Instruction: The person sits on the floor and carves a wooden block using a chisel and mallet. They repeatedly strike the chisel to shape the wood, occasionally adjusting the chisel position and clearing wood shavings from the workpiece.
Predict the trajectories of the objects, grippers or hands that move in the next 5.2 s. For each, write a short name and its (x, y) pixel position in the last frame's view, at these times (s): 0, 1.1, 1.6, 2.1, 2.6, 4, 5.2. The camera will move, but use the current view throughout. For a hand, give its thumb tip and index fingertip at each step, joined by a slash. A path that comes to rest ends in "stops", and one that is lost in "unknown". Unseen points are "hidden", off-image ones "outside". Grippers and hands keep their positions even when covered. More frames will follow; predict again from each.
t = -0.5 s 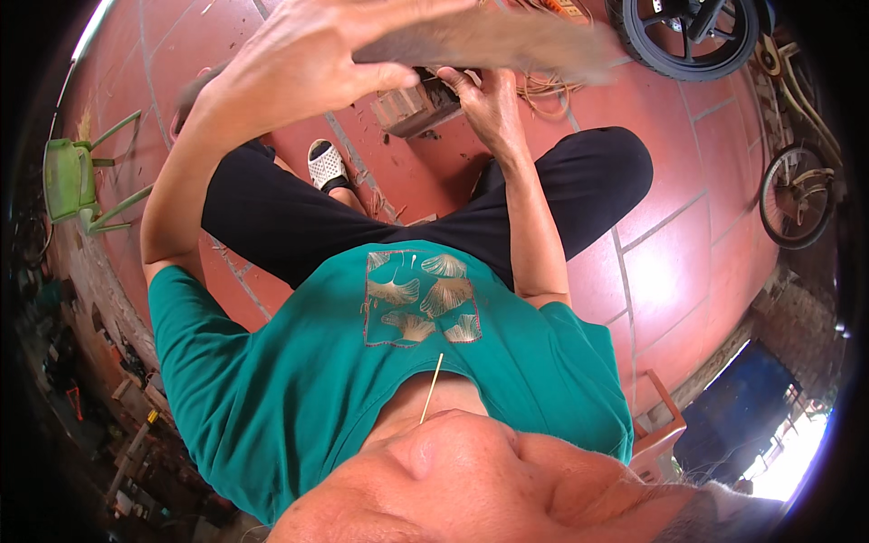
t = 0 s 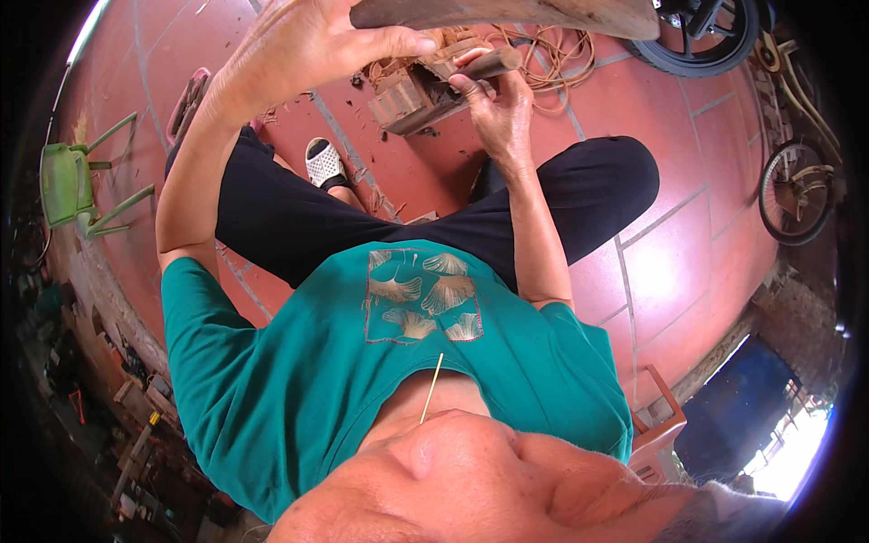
long wooden mallet: (455, 8) (433, 15) (463, 34) (471, 40) (448, 14) (421, 7) (427, 49)
wooden-handled chisel: (482, 69) (496, 82) (483, 80) (477, 83) (491, 78) (483, 81) (472, 79)
left hand: (422, 50)/outside (408, 59)/outside (426, 92)/outside (426, 89)/outside (419, 59)/outside (393, 50)/outside (406, 88)/(461, 9)

